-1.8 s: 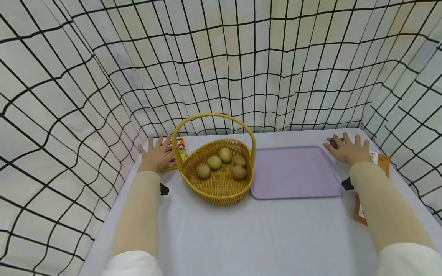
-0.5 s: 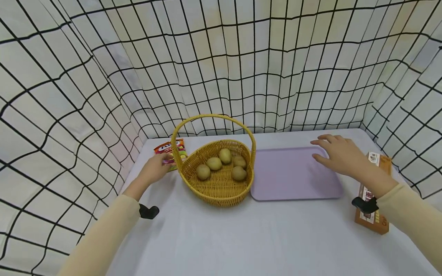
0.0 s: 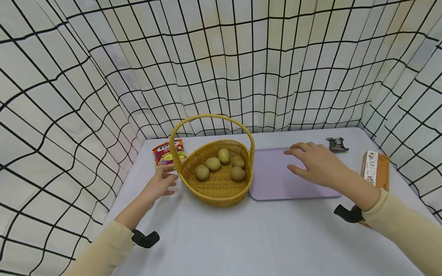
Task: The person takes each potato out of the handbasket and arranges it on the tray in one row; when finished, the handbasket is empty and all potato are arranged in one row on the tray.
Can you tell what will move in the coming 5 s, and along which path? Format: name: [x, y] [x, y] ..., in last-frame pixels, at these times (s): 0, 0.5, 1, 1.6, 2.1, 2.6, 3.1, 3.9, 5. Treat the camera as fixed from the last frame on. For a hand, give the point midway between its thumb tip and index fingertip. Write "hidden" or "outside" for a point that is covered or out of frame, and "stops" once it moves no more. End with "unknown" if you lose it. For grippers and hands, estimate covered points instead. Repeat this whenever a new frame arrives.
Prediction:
brown potato: [238, 174] [238, 174] [238, 174] [238, 174] [237, 175] hidden hidden [238, 171] [276, 164]
left hand: [168, 171] [177, 178] [178, 181] stops
right hand: [278, 160] [248, 178] [223, 177] [215, 172] [219, 172] [229, 174] [227, 178] [228, 170] [264, 163]

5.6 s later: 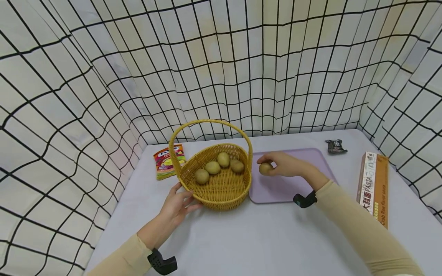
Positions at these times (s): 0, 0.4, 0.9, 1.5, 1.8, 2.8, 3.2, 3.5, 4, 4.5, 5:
brown potato: [265, 169] [257, 176] stops
right hand: [254, 168] [249, 174] [253, 176] [250, 175] [252, 171] [227, 166] [212, 166] [211, 164] [212, 162] [219, 165] [227, 171]

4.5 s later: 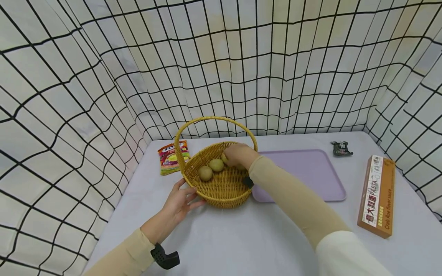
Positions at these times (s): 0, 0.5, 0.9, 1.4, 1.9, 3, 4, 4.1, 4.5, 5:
right hand: [223, 162] [231, 169] [232, 170] [228, 168] [227, 165] [253, 165] [268, 171] [269, 172] [267, 173] [263, 165]

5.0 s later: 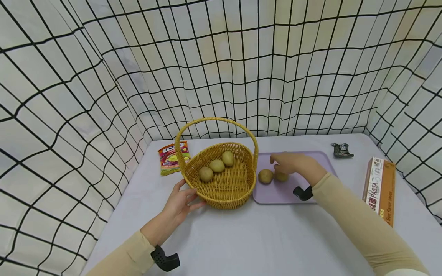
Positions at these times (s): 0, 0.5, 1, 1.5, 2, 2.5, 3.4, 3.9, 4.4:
brown potato: [206, 174] [206, 174] [206, 174] [206, 174] [206, 174] [206, 175] [212, 179] [213, 179] [224, 172]
right hand: [264, 166] [256, 170] [231, 170] [211, 166] [197, 168] [194, 173] [204, 183] [203, 181] [215, 175]

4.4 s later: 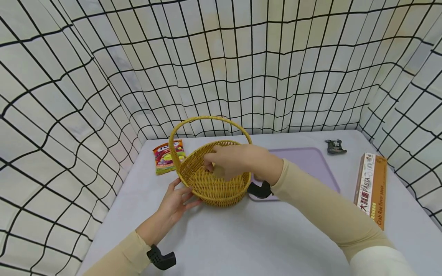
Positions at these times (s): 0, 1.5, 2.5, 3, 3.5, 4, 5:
brown potato: [218, 170] [279, 161] [290, 166] [289, 168] [290, 171] stops
right hand: [210, 173] [270, 164] [277, 170] [276, 171] [274, 167] [269, 163] [237, 171]

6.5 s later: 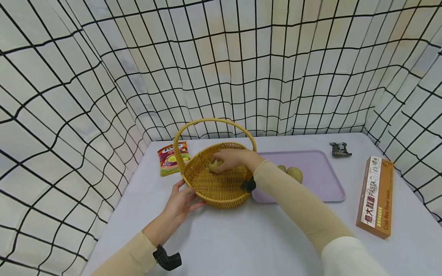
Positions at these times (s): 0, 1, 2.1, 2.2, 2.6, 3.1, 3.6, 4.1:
yellowish potato: [215, 166] [216, 177] [223, 181] [225, 180] [234, 176] [251, 170] [278, 166] [305, 167]
right hand: [205, 167] [208, 182] [218, 185] [220, 184] [229, 179] [244, 174] [272, 171] [294, 171]

